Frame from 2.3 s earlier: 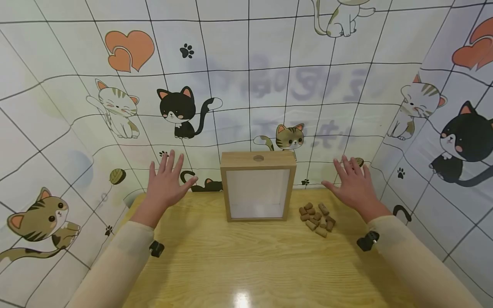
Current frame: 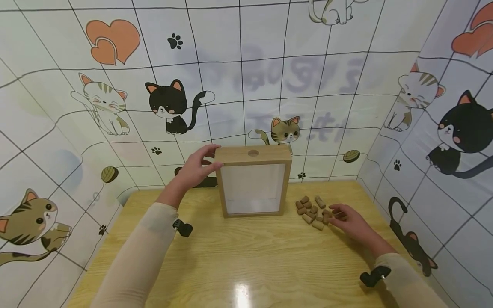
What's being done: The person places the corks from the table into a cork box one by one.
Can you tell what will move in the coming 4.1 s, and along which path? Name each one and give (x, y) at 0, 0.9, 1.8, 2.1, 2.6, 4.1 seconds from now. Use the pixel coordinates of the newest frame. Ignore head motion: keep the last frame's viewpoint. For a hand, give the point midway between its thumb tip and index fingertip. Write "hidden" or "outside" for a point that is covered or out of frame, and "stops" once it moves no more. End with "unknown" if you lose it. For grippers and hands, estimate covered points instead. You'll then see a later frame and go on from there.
brown cork: (326, 220) (327, 219) (329, 204) (328, 200) (326, 183) (292, 146)
right hand: (331, 214) (329, 220) (332, 207) (331, 201) (328, 185) (295, 146)

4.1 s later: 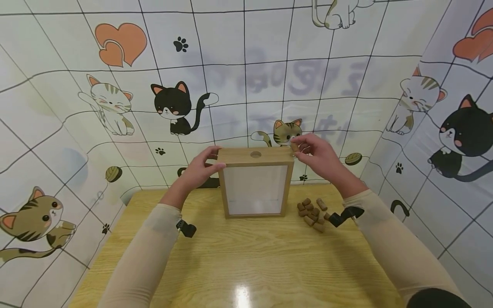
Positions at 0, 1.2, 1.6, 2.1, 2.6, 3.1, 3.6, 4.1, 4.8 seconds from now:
brown cork: (294, 147) (266, 149) (259, 152) (255, 155) (256, 201) stops
right hand: (297, 148) (271, 147) (265, 148) (262, 151) (259, 154) (277, 151) (316, 168) (330, 203) (330, 213)

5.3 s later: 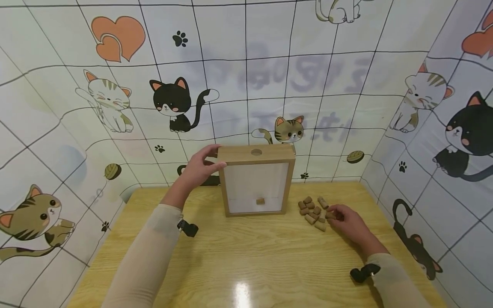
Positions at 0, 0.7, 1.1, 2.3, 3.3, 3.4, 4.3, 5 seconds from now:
brown cork: (330, 215) (336, 209) (343, 194) (277, 144) (258, 151) (258, 151) (243, 211) (243, 211)
right hand: (331, 216) (336, 207) (342, 191) (282, 141) (263, 145) (262, 145) (269, 147) (320, 180)

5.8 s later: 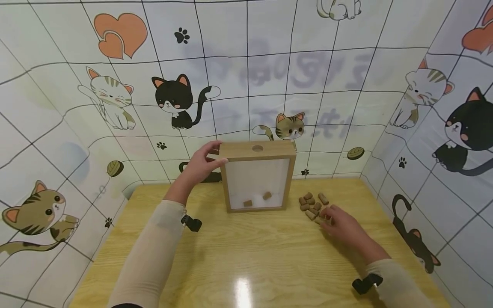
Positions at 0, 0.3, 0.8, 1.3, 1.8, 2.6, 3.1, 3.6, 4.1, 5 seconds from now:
light tan cork: (320, 221) (321, 221) (320, 218) (318, 201) (313, 179) (291, 143) (272, 139) (260, 144) (258, 147) (253, 196)
right hand: (323, 222) (323, 224) (325, 218) (324, 203) (318, 180) (298, 143) (277, 138) (265, 139) (262, 143) (282, 141)

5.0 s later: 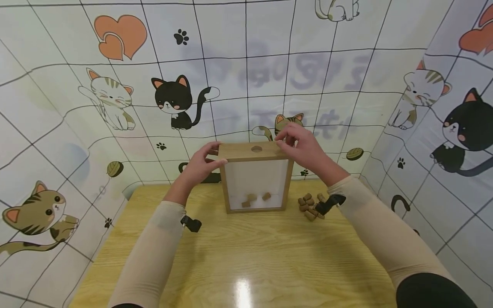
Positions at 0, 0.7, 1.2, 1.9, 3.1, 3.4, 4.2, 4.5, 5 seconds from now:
light tan cork: (321, 198) (321, 198) (321, 198) (321, 198) (322, 199) (323, 198) (323, 177) (320, 165) (312, 148)
right hand: (281, 142) (320, 166) (326, 183) (326, 192) (324, 197) (326, 196) (325, 175) (322, 163) (315, 147)

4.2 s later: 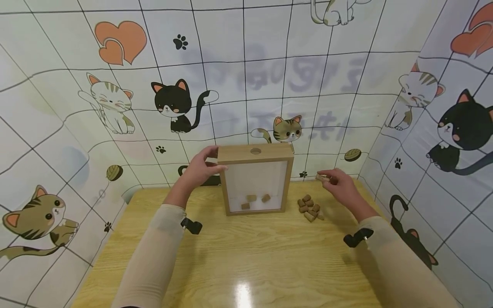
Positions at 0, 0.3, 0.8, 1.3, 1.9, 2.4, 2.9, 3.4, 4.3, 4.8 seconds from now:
light tan cork: (322, 178) (319, 166) (311, 150) (291, 140) (269, 144) (257, 147) (254, 150) (261, 197) stops
right hand: (323, 177) (321, 165) (314, 149) (294, 141) (273, 144) (264, 145) (260, 148) (258, 149) (307, 164) (326, 194)

